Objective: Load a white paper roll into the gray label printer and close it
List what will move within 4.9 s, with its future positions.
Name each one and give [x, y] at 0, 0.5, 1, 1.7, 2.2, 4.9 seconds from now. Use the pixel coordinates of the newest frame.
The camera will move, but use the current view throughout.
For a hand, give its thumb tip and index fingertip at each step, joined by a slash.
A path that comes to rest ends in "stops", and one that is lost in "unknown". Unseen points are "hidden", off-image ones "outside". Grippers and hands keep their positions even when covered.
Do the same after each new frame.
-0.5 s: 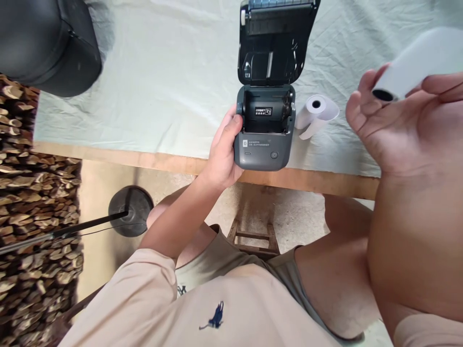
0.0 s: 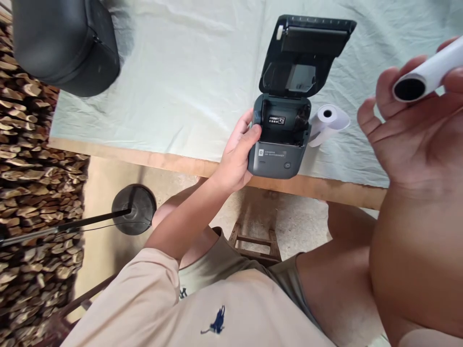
gray label printer: [281, 127] [286, 129] [283, 136] [290, 137] [275, 139] [278, 128]
thin white paper roll with wide core: [433, 73] [354, 102] [293, 125] [288, 146] [263, 169] [378, 124]
left hand: [255, 119]/[268, 111] [267, 124]/[271, 107] [268, 128]/[271, 109] [277, 152]/[273, 108] [253, 125]/[271, 130] [251, 114]/[284, 114]

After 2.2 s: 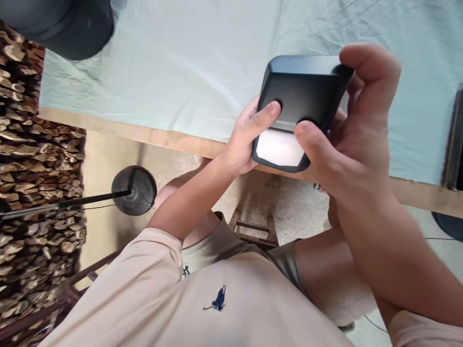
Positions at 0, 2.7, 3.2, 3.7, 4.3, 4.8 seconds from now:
gray label printer: [297, 114] [300, 102] [297, 101] [302, 108] [298, 102] [303, 103]
thick white paper roll with narrow core: [358, 96] [358, 96] [406, 66] [349, 87] [298, 102] [301, 113]
thin white paper roll with wide core: [281, 147] [437, 92] stops
left hand: [274, 94]/[291, 104] [270, 83]/[310, 84] [265, 85]/[296, 92] [282, 92]/[301, 92] [277, 89]/[293, 99] [298, 113]/[296, 98]

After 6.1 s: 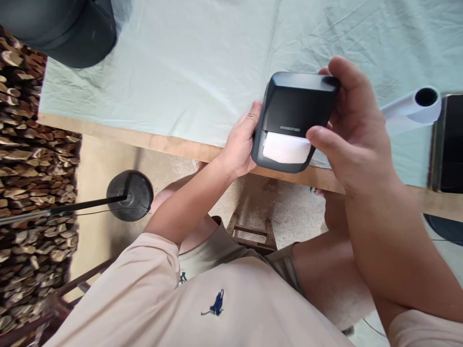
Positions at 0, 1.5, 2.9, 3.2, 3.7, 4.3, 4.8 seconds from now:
gray label printer: [293, 121] [293, 114] [299, 112] [298, 118] [295, 112] [304, 124] [296, 127]
thick white paper roll with narrow core: [287, 147] [405, 84] [347, 109] stops
thin white paper roll with wide core: [409, 109] hidden outside [326, 105] [297, 117] [296, 154] [285, 156]
left hand: [258, 94]/[285, 104] [266, 96]/[296, 101] [277, 97]/[298, 107] [290, 106]/[303, 109] [276, 99]/[290, 108] [291, 129]/[296, 107] [268, 97]/[297, 107]
right hand: [304, 138]/[332, 60] [376, 91]/[392, 74] unknown

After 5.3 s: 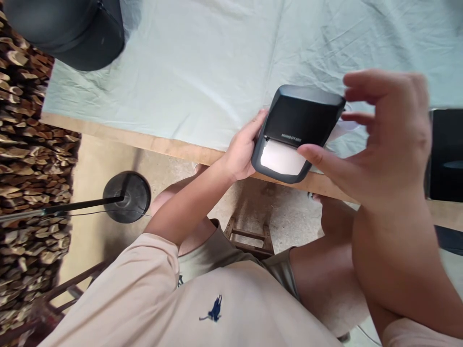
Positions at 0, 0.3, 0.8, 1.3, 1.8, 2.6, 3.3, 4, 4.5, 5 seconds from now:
gray label printer: [297, 133] [301, 129] [301, 137] [295, 124] [296, 123] [297, 123] [300, 121] [297, 134] [294, 129] [301, 129]
thick white paper roll with narrow core: [345, 125] [345, 125] [345, 125] [345, 125] [345, 125] [380, 96] [296, 129] [288, 162] [285, 154] [302, 131]
thin white paper roll with wide core: [283, 158] [303, 131] [382, 107] [439, 90] [393, 112] [393, 112] [393, 112] [393, 112] [393, 112] hidden
left hand: [266, 106]/[286, 115] [284, 117]/[300, 116] [294, 127]/[311, 117] [276, 110]/[298, 117] [276, 110]/[300, 110] [278, 109]/[298, 112] [292, 130]/[291, 116] [287, 123]/[297, 118] [263, 107]/[282, 116] [281, 118]/[297, 122]
right hand: [300, 153]/[338, 84] [380, 112]/[398, 78] unknown

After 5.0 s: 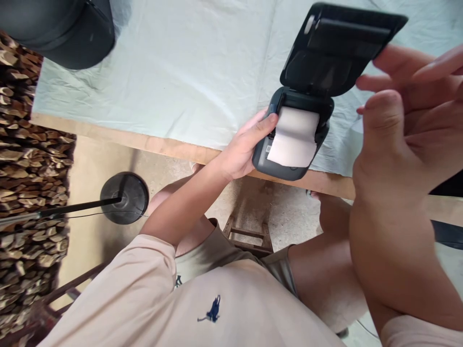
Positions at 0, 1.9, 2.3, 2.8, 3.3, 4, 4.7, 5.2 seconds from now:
gray label printer: [295, 125] [286, 116] [289, 122] [287, 117] [298, 131] [287, 131] [297, 126] [296, 135]
thick white paper roll with narrow core: [297, 127] [331, 116] stops
thin white paper roll with wide core: hidden [452, 71] [313, 117] [286, 125] [291, 158] [279, 156] [299, 132] [307, 142]
left hand: [276, 114]/[292, 118] [264, 101]/[289, 107] [280, 111]/[294, 107] [276, 112]/[286, 111] [290, 146]/[288, 109] [252, 101]/[279, 115] [279, 114]/[295, 110] [285, 129]/[302, 115]
right hand: [379, 96]/[383, 79] [373, 98]/[330, 87] [311, 131]/[316, 99] [285, 151]/[293, 135] [372, 117]/[413, 38] [296, 147]/[325, 81] [366, 107]/[390, 65] [305, 152]/[306, 124]

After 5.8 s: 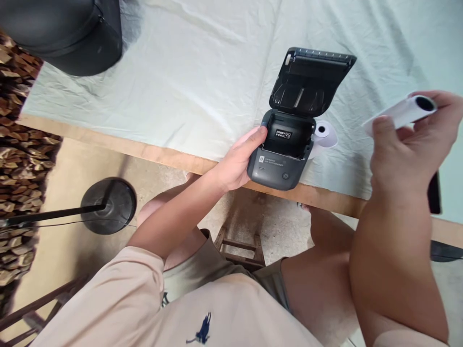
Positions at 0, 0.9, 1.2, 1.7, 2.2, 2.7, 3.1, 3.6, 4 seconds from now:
gray label printer: [284, 141] [284, 141] [285, 139] [286, 144] [292, 146] [288, 151] [283, 145] [290, 145] [291, 153]
thick white paper roll with narrow core: [323, 135] [362, 123] [388, 115] [303, 150] [289, 158] [281, 177] [276, 166] [294, 149] [297, 159]
thin white paper roll with wide core: [400, 114] hidden hidden [374, 133] stops
left hand: [262, 126]/[283, 134] [260, 123]/[286, 130] [265, 127]/[285, 131] [274, 129]/[288, 131] [288, 159]/[287, 137] [282, 140]/[287, 136] [252, 123]/[273, 131] [276, 132]/[288, 137] [286, 145]/[297, 136]

